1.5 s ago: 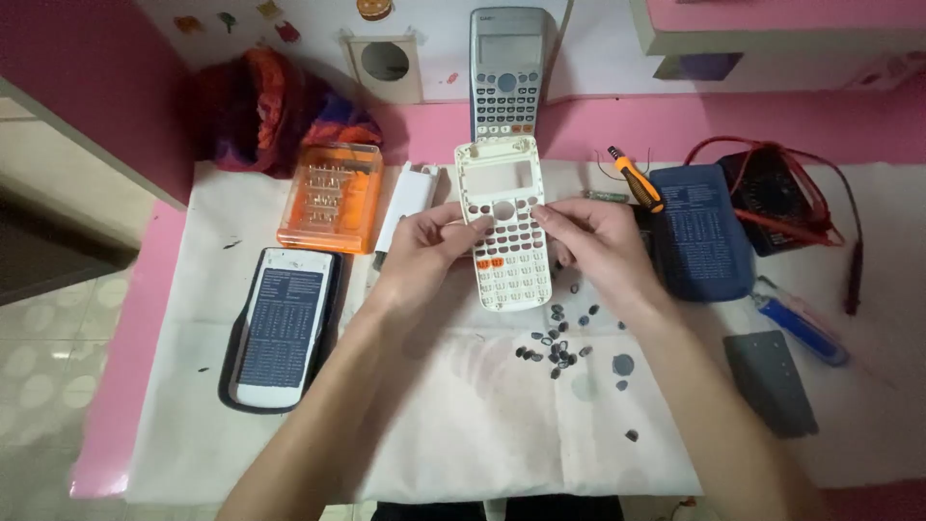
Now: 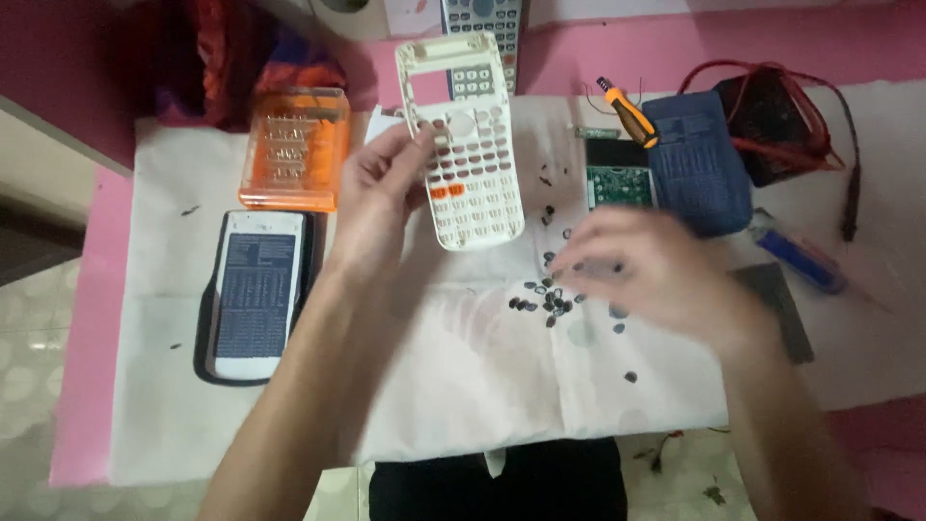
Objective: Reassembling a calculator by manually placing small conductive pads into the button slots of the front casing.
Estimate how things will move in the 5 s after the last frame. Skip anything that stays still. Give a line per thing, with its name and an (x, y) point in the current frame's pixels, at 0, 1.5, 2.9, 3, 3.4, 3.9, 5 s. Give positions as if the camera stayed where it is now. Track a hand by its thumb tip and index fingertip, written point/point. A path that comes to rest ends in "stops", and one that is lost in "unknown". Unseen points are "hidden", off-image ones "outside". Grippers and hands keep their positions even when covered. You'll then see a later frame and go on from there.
white calculator front casing: (462, 143) (390, 126) (465, 143) (473, 145) (490, 153) (476, 145) (482, 165)
small black button pad: hidden hidden hidden hidden (561, 230) (586, 181) (547, 176)
left hand: (430, 134)/(450, 133) (349, 114)/(372, 110) (449, 159)/(456, 132) (458, 166)/(462, 137) (470, 180)/(481, 139) (454, 159)/(467, 131) (475, 165)/(483, 141)
right hand: (562, 288)/(551, 276) (582, 256)/(583, 211) (588, 213)/(578, 207) (577, 238)/(571, 224) (573, 231)/(577, 231) (599, 201)/(592, 187) (553, 181)/(552, 175)

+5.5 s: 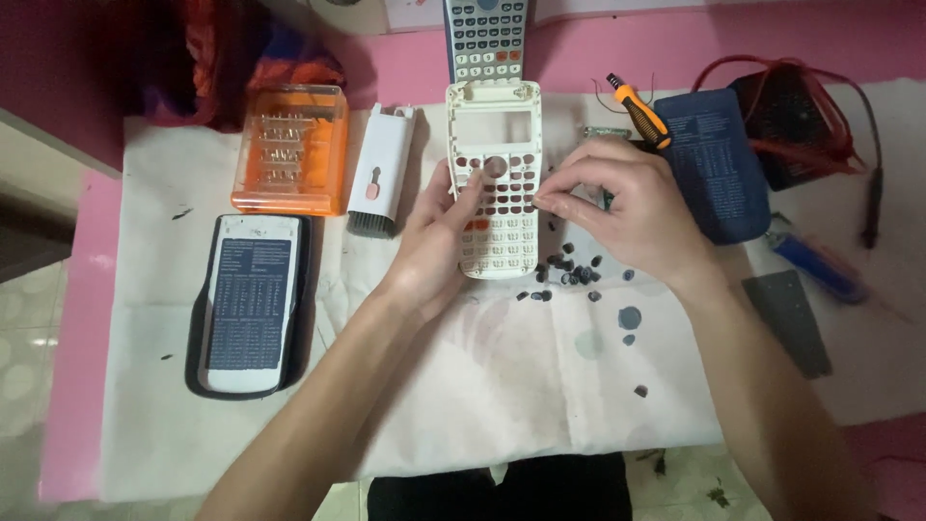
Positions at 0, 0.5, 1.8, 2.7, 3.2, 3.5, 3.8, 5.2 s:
white calculator front casing: (495, 179) (502, 186) (487, 175) (466, 159) (472, 161) (471, 160) (469, 157) (505, 183)
small black button pad: (535, 201) (536, 214) (522, 201) (508, 180) (514, 185) (512, 185) (511, 182) (544, 213)
small black button pad: hidden hidden hidden hidden hidden (560, 246) (562, 246) (598, 183)
left hand: (476, 179)/(483, 151) (482, 184)/(501, 162) (460, 159)/(472, 153) (393, 121)/(460, 96) (402, 130)/(458, 105) (405, 129)/(461, 101) (396, 130)/(460, 104) (435, 148)/(509, 121)
right hand: (538, 198)/(537, 192) (542, 208)/(540, 205) (556, 210)/(523, 202) (577, 255)/(563, 247) (567, 262)/(562, 253) (570, 251)/(561, 244) (569, 256)/(562, 247) (602, 186)/(604, 171)

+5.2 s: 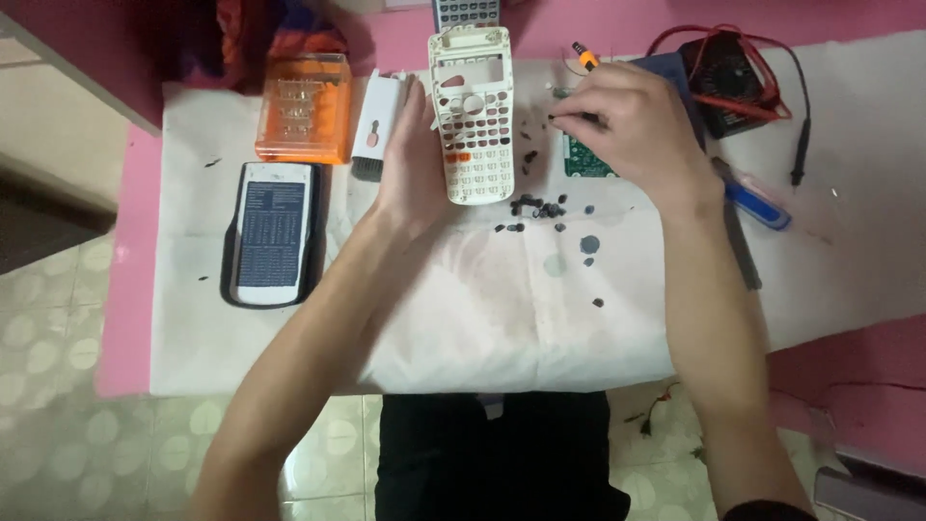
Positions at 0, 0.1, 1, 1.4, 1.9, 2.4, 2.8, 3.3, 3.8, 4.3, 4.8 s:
white calculator front casing: (473, 116) (473, 114) (459, 105) (453, 108) (459, 106) (487, 126) (493, 133) (493, 134) (494, 129) (442, 94) (442, 94)
small black button pad: (505, 140) (505, 138) (490, 119) (485, 124) (488, 126) hidden hidden hidden (522, 150) (473, 118) (475, 118)
small black button pad: (550, 119) (550, 110) (539, 107) (543, 106) (518, 117) (501, 141) (506, 149) (508, 155) (510, 152) (462, 120) (464, 119)
left hand: (416, 83)/(476, 68) (412, 81)/(483, 75) (391, 64)/(447, 51) (390, 63)/(452, 51) (414, 75)/(473, 82) (449, 100)/(472, 90) (454, 104)/(479, 92) (458, 101)/(484, 89) (451, 100)/(483, 89) (396, 63)/(435, 51) (406, 85)/(426, 59)
right hand: (553, 122)/(553, 108) (555, 115)/(555, 100) (548, 111)/(548, 104) (551, 113)/(551, 101) (522, 124)/(523, 108) (508, 141)/(507, 136) (512, 146)/(511, 143) (513, 154)/(516, 151) (533, 136)/(528, 114) (548, 146)/(544, 140) (539, 144)/(537, 140)

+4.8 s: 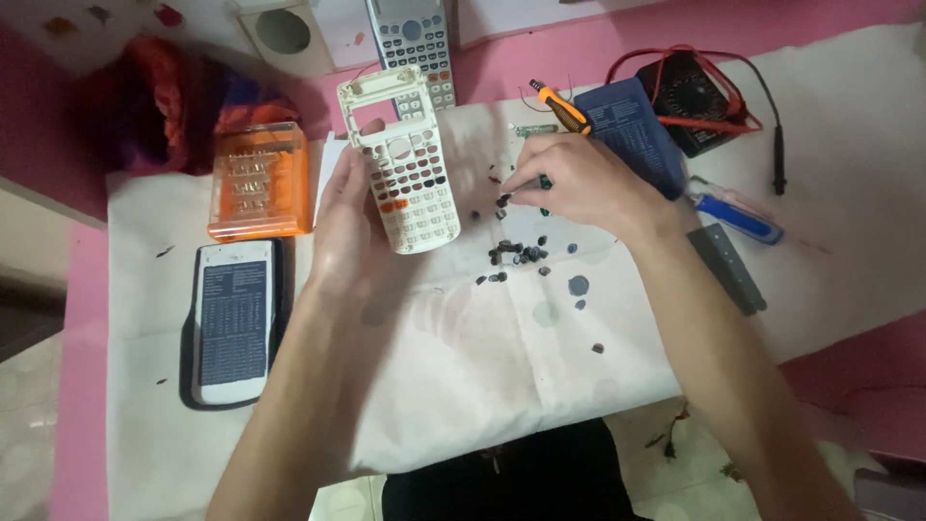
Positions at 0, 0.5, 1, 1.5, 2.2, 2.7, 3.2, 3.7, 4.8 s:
white calculator front casing: (401, 159) (414, 163) (413, 162) (423, 162) (446, 180) (465, 194) (468, 195) (468, 195) (460, 190)
small black button pad: (440, 179) (454, 185) (452, 186) (461, 184) (478, 202) hidden hidden hidden hidden
small black button pad: (428, 182) (442, 188) (441, 189) (450, 187) (467, 205) hidden hidden hidden hidden
small black button pad: (503, 200) (501, 203) (503, 202) (500, 202) (492, 182) (473, 217) stops
left hand: (359, 157)/(379, 125) (374, 158)/(393, 130) (372, 154)/(394, 128) (381, 160)/(397, 134) (404, 173)/(423, 148) (428, 184)/(444, 159) (430, 186)/(448, 162) (428, 186)/(446, 161) (418, 180)/(437, 158)
right hand: (512, 196)/(510, 191) (504, 204)/(503, 195) (508, 205)/(505, 191) (507, 202)/(504, 194) (502, 191)/(499, 181) (477, 214)/(478, 210) (478, 219)/(476, 214) (478, 218)/(476, 216) (502, 206)/(479, 215)

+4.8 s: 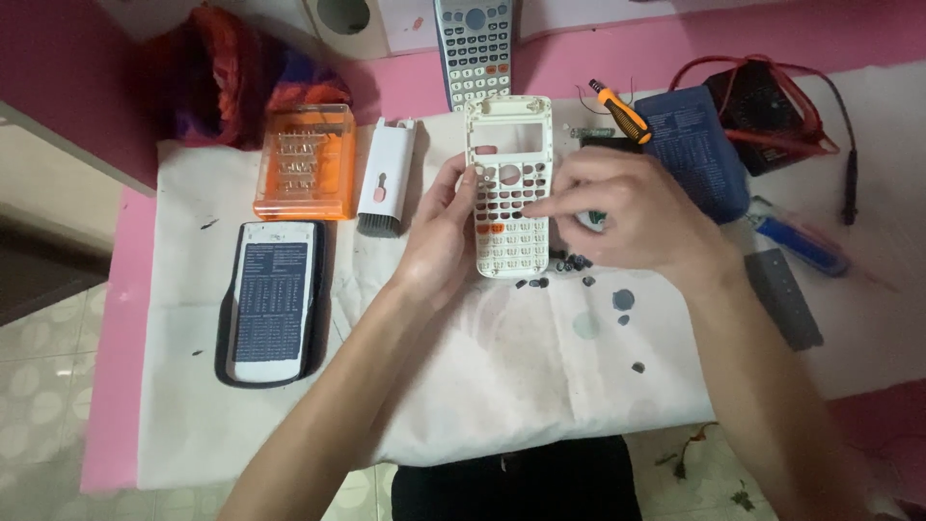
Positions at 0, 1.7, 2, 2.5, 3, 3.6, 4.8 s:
white calculator front casing: (511, 187) hidden (499, 226) (488, 201) (489, 174) (490, 173) (480, 163)
small black button pad: (522, 214) hidden hidden hidden (498, 200) (500, 198) (495, 191)
small black button pad: hidden hidden hidden hidden (554, 211) (554, 210) (564, 192)
left hand: (469, 172)/(490, 151) (449, 275)/(454, 271) (389, 305)/(396, 296) (443, 221)/(456, 208) (452, 158)/(469, 145) (461, 157)/(469, 143) (446, 153)/(458, 130)
right hand: (556, 208)/(532, 215) (586, 244)/(642, 179) (580, 233)/(566, 231) (572, 217)/(554, 218) (565, 214)/(566, 213) (564, 215)/(558, 206) (571, 195)/(568, 185)

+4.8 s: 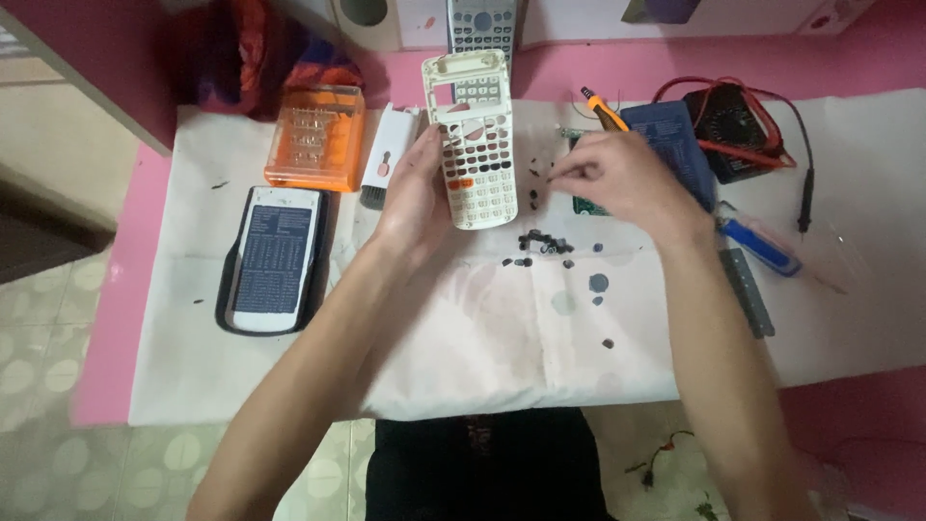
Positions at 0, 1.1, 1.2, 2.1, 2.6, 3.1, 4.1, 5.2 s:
white calculator front casing: (473, 140) (511, 172) (512, 172) (510, 173) (467, 152) (461, 146) (469, 147) (470, 148)
small black button pad: (550, 179) (503, 200) (504, 200) (505, 201) (465, 175) (460, 175) (465, 175) (468, 177)
left hand: (442, 125)/(455, 111) (478, 159)/(504, 148) (477, 158)/(506, 142) (477, 157)/(508, 156) (433, 139)/(461, 137) (421, 128)/(461, 129) (430, 137)/(460, 127) (433, 133)/(471, 130)
right hand: (556, 182)/(554, 174) (507, 198)/(506, 193) (507, 204)/(508, 192) (512, 205)/(507, 185) (569, 200)/(553, 180) (532, 245)/(526, 237) (534, 229)/(535, 222) (550, 211)/(536, 201)

